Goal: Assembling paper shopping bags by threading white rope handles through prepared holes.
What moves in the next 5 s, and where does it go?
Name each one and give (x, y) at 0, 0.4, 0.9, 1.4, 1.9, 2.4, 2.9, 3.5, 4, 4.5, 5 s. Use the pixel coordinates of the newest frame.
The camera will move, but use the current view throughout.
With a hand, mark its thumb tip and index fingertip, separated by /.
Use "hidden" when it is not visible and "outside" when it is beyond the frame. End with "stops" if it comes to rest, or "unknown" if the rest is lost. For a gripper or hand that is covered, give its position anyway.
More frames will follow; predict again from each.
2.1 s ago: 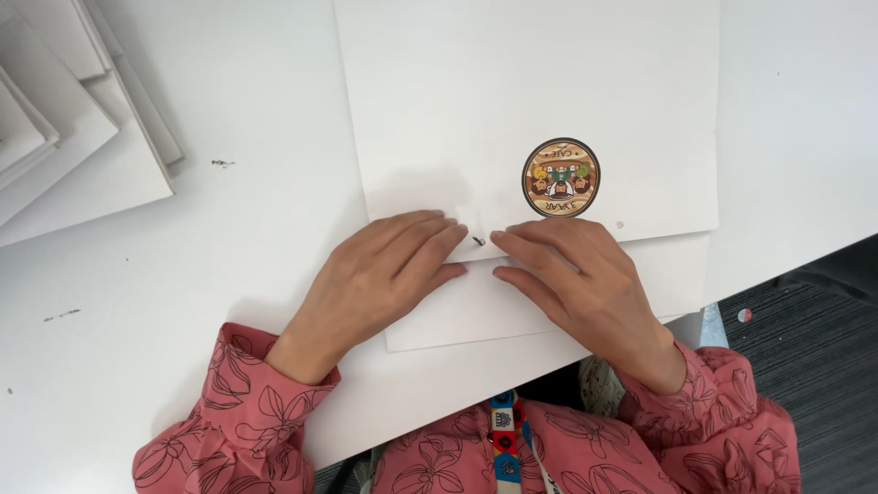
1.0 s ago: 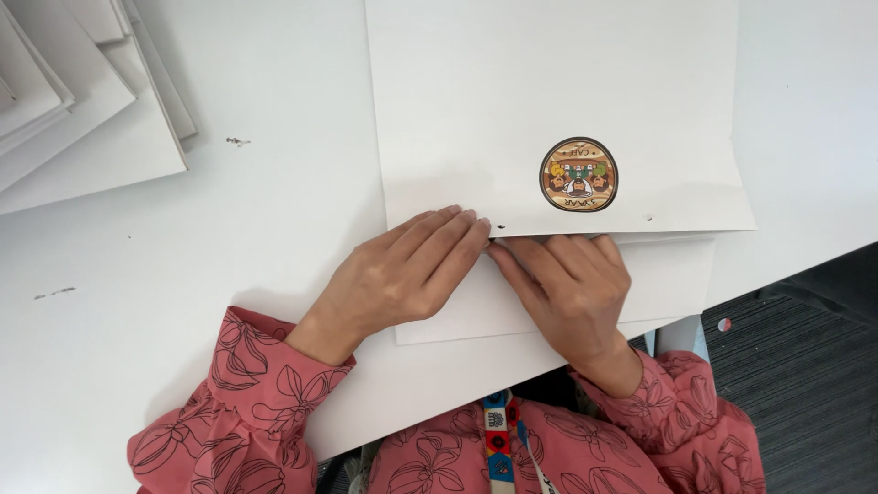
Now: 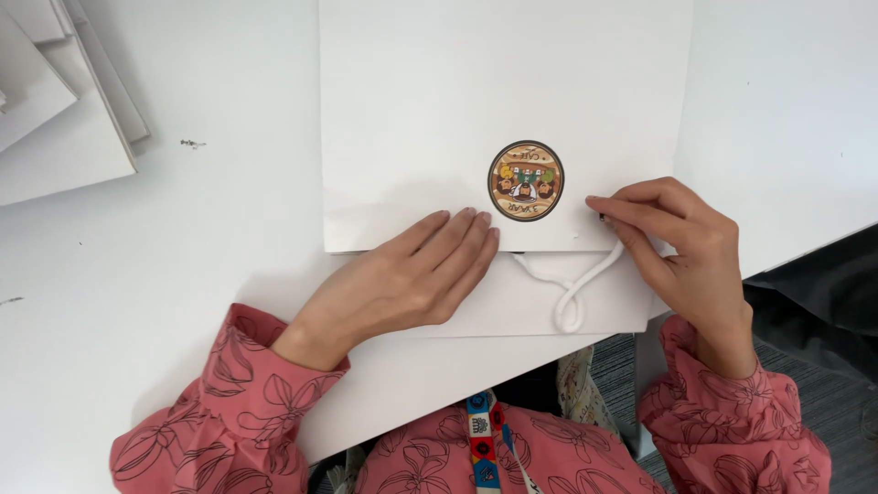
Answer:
white paper bag with round logo: (497, 154) (491, 157) (473, 141) (473, 122) (476, 116) (480, 109) (472, 105) (486, 98) (492, 178) (463, 200) (481, 171)
white rope handle with black tips: (568, 305) (506, 312) (499, 273) (486, 243) (488, 243) (484, 242) (483, 225) (565, 282) (625, 153) (487, 219) (501, 229)
left hand: (449, 262)/(483, 227) (389, 209)/(432, 196) (460, 189)/(475, 137) (489, 184)/(484, 132) (480, 187)/(481, 109) (495, 180)/(477, 79) (462, 169)/(474, 84) (476, 128)/(469, 82) (438, 241)/(384, 93) (399, 195)/(347, 103) (412, 151)/(402, 95)
right hand: (617, 222)/(597, 199) (581, 252)/(559, 233) (557, 198)/(538, 178) (539, 166)/(528, 161) (532, 173)/(514, 157) (538, 195)/(520, 165) (514, 210)/(509, 202) (608, 293)/(575, 281) (841, 32)/(849, 25) (466, 96)/(451, 80) (422, 105)/(410, 96)

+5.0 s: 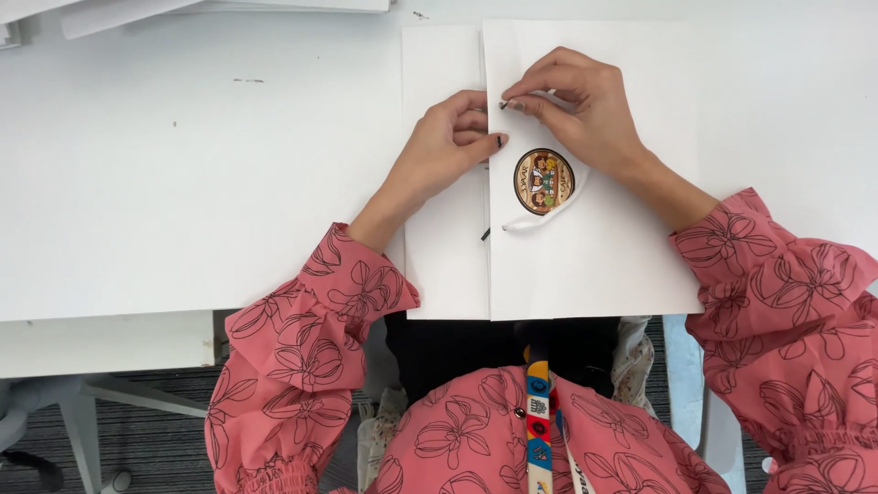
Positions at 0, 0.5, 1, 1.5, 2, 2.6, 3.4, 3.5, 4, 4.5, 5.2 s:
white paper bag with round logo: (551, 170) (553, 169) (547, 162) (544, 161) (545, 164) (548, 161) (545, 175) (524, 167) (534, 158) (515, 131) (529, 178)
white rope handle with black tips: (565, 203) (559, 197) (550, 190) (551, 185) (551, 189) (555, 191) (566, 197) (543, 202) hidden hidden (520, 211)
left hand: (503, 136)/(500, 104) (502, 142)/(501, 102) (473, 111)/(493, 90) (482, 106)/(488, 89) (474, 113)/(490, 92) (468, 122)/(494, 80) (507, 121)/(541, 80) (492, 106)/(538, 68) (491, 187)/(494, 180) (517, 238)/(497, 166) (441, 153)/(497, 156)
right hand: (516, 102)/(509, 93) (515, 99)/(511, 92) (516, 104)/(490, 81) (510, 98)/(497, 84) (511, 101)/(505, 91) (523, 116)/(496, 114) (577, 114)/(567, 85) (578, 124)/(571, 67) (600, 158)/(605, 162) (580, 241)/(575, 150) (826, 28)/outside

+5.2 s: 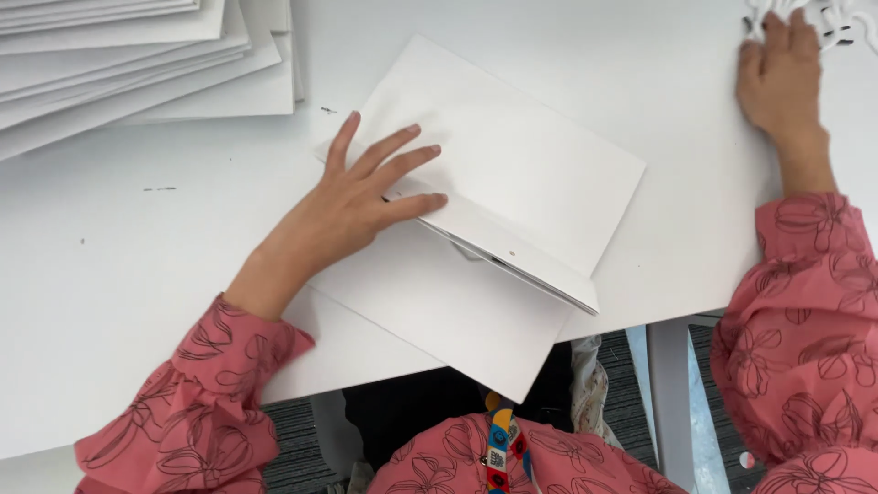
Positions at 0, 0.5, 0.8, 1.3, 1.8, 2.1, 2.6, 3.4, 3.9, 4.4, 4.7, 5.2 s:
white paper bag with round logo: (473, 220) (463, 208) (457, 216) (429, 195) (428, 210) (431, 232) (480, 191) (485, 202) (461, 201) (458, 209) (457, 207) (461, 202)
white rope handle with black tips: (466, 252) (442, 250) (425, 248) (407, 258) (387, 269) (374, 276) (441, 238) (392, 218) hidden hidden hidden hidden
white rope handle with black tips: hidden hidden hidden hidden (623, 233) (620, 204) (509, 160) (479, 204) (505, 216) (454, 234) stops
pile of white rope handles: (816, 19) (635, 98) (652, 105) (679, 79) (700, 100) stops
left hand: (383, 199)/(439, 200) (388, 161)/(412, 161) (390, 168)/(412, 161) (398, 201)/(386, 139) (383, 209)/(366, 113) (387, 229)/(400, 170) (452, 175)/(453, 81) (459, 156)/(498, 82) (427, 180)/(469, 140) (437, 229)/(450, 151) (429, 233)/(452, 151) (388, 209)/(419, 189)
right hand: (753, 57)/(773, 26) (746, 14)/outside (711, 13)/(726, 4) (801, 67)/(799, 58) (612, 218)/(609, 201) (616, 174)/(603, 158) (497, 149)/(478, 147) (474, 203)/(469, 204) (471, 227)/(456, 214) (454, 239)/(459, 233) stops

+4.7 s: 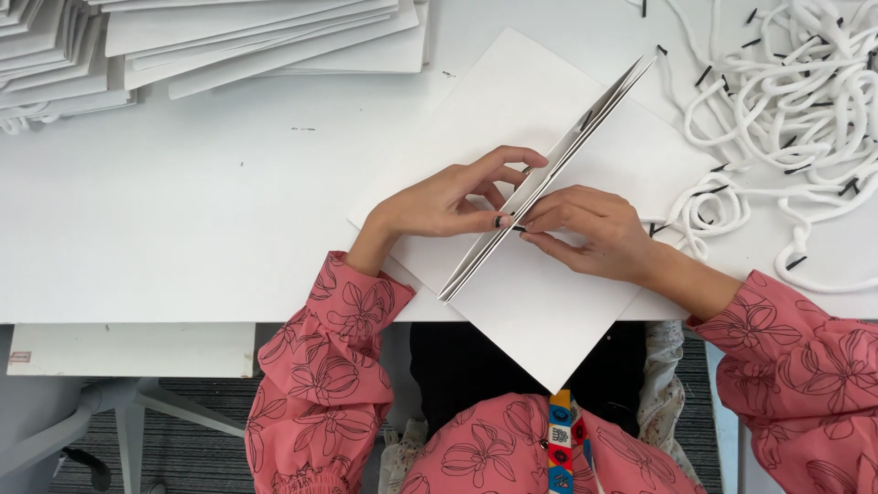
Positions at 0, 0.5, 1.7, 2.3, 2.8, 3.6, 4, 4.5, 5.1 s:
white paper bag with round logo: (535, 206) (539, 203) (543, 205) (545, 203) (544, 206) (552, 215) (553, 210) (533, 217) (529, 219)
white rope handle with black tips: (530, 231) (535, 229) (522, 217) (518, 218) (514, 223) (541, 209) (549, 205) (626, 193) (666, 149)
left hand: (506, 226)/(537, 157) (472, 202)/(502, 188) (483, 220)/(511, 197) (495, 225)/(515, 210) (493, 225)/(502, 221) (491, 214)/(483, 214) (499, 207)/(479, 213) (488, 216)/(445, 207) (485, 218)/(446, 211)
right hand: (527, 238)/(537, 229) (529, 235)/(538, 228) (509, 226)/(509, 209) (529, 224)/(507, 215) (526, 231)/(510, 222) (525, 227)/(503, 209) (526, 222)/(508, 203) (673, 196)/(642, 179) (827, 95)/(808, 92)

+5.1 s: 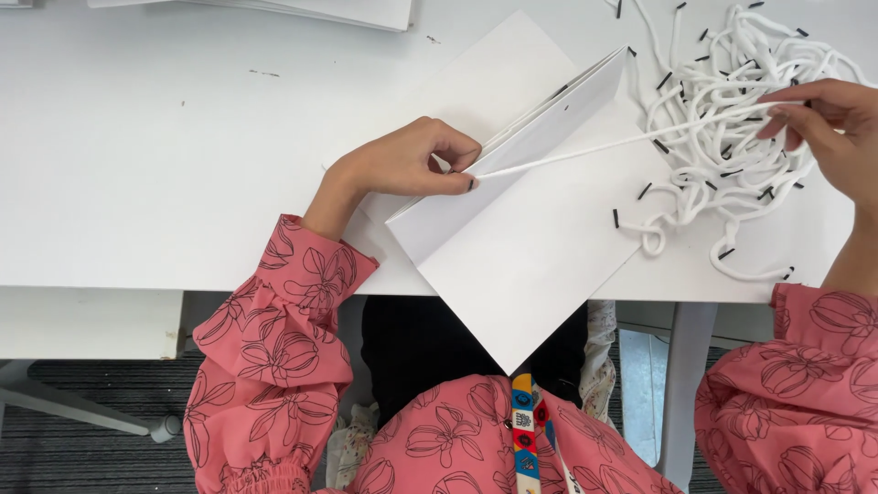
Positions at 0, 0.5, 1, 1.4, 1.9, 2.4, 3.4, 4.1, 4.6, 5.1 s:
white paper bag with round logo: (514, 189) (515, 188) (524, 182) (528, 186) (532, 186) (528, 185) (538, 189) (530, 190) (523, 190) (524, 203)
white rope handle with black tips: (638, 139) (584, 159) (581, 155) (585, 162) (582, 161) (563, 164) (576, 171) (583, 170) (682, 249) (582, 250)
left hand: (469, 183)/(429, 172) (485, 166)/(431, 175) (494, 158)/(445, 180) (500, 174)/(454, 186) (502, 177)/(457, 187) (505, 192)/(454, 188) (507, 191)/(456, 186) (503, 192)/(466, 194) (500, 187)/(459, 187) (518, 232)/(540, 163)
right hand: (783, 104)/(768, 99) (672, 101)/(661, 77) (597, 111)/(609, 107) (586, 126)/(604, 120) (587, 128)/(598, 104) (595, 127)/(601, 123) (597, 143)/(597, 122) (598, 140)/(615, 100) (724, 259)/(721, 189) (599, 303)/(595, 235)

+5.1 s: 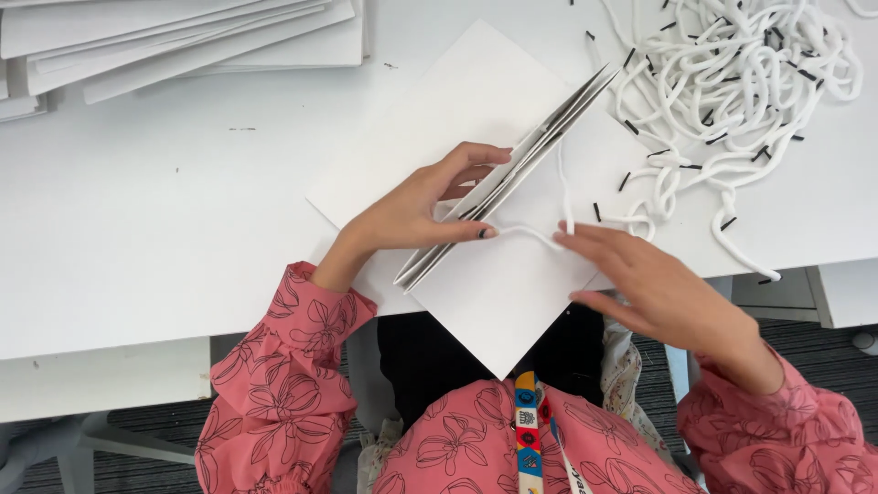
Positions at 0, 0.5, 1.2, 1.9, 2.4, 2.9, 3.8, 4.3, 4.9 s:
white paper bag with round logo: (494, 203) (488, 194) (472, 193) (488, 229) (486, 221) (599, 37) outside stops
white rope handle with black tips: hidden (533, 260) (567, 264) (596, 303) (591, 297) (673, 174) outside stops
white rope handle with black tips: (562, 240) (584, 246) (591, 239) (611, 312) (604, 321) (683, 199) outside stops
left hand: (492, 233)/(505, 160) (522, 364)/(552, 330) (491, 361)/(508, 278) (452, 333)/(474, 301) (420, 337)/(442, 312) (463, 128)/(502, 108) unknown
right hand: (585, 292)/(572, 224) (647, 204)/(661, 154) (596, 303)/(585, 264) (625, 306)/(614, 289) (620, 307)/(628, 268) (757, 31)/outside (656, 40)/(650, 30) unknown

